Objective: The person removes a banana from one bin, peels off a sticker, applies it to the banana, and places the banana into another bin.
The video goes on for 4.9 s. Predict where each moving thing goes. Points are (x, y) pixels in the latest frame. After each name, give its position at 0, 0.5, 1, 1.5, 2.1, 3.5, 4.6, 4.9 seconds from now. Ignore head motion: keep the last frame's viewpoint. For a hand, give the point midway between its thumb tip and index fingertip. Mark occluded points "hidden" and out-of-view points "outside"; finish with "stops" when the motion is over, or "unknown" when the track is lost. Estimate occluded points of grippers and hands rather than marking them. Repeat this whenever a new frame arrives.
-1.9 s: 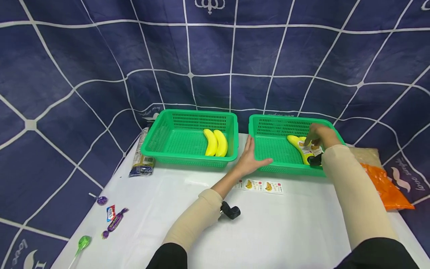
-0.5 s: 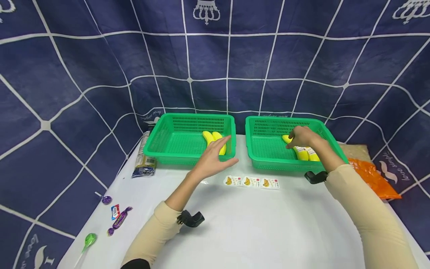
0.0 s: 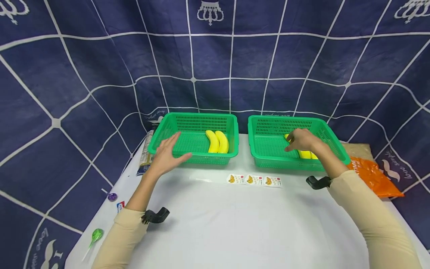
left hand: (182, 143) (157, 142) stops
right hand: (285, 146) (282, 149) (277, 150) (262, 145) (229, 134) (209, 135) (207, 140) (209, 133)

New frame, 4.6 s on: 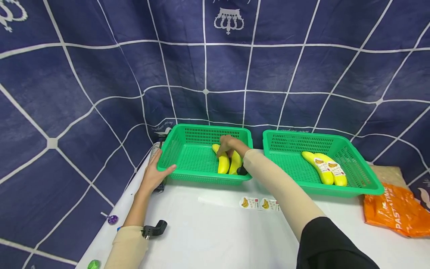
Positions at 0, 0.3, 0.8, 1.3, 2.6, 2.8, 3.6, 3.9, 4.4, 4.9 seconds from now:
yellow banana: (224, 160) (225, 156) (233, 154) (249, 160) (271, 217) (270, 225) (266, 242) stops
right hand: (218, 154) (221, 148) (229, 145) (245, 151) (264, 206) (263, 213) (260, 235) (259, 234) stops

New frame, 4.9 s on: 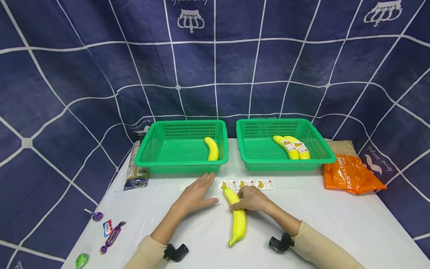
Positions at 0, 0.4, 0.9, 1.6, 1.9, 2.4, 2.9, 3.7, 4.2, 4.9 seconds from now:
white sticker with a banana picture: (228, 185) (228, 185) (228, 185) (228, 185) (224, 184) (221, 184) (223, 184) (233, 182) (239, 183) (239, 197)
right hand: (232, 208) (232, 208) (232, 194) (223, 184) (220, 185) (217, 186) (218, 188) (227, 181) (234, 178) (237, 192)

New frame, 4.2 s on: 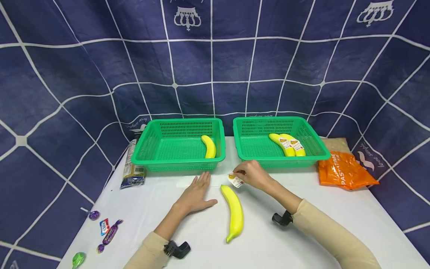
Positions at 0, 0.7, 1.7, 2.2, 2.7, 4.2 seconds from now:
white sticker with a banana picture: (236, 180) (236, 194) (234, 204) stops
right hand: (231, 176) (234, 189) (231, 200) (232, 199) (236, 202) (238, 203)

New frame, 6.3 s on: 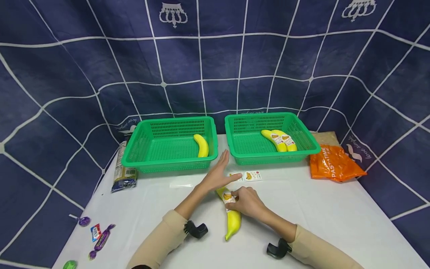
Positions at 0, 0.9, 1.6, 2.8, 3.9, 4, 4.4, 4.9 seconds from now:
yellow banana: (232, 212) (238, 213) (270, 188) (266, 130) (265, 139) stops
white sticker with a banana picture: (229, 200) (233, 201) (264, 179) (261, 125) (262, 137) stops
left hand: (232, 164) (239, 143) (237, 142) unknown
right hand: (226, 206) (229, 204) (261, 180) (259, 125) (264, 138) (265, 139) (266, 140) (266, 136)

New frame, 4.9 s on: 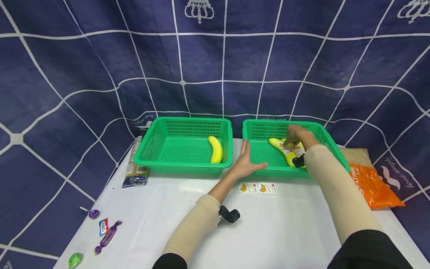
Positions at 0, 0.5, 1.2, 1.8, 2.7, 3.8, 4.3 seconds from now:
right hand: (287, 146) (283, 139) (282, 143) (280, 149) (265, 152) (206, 133) (208, 135)

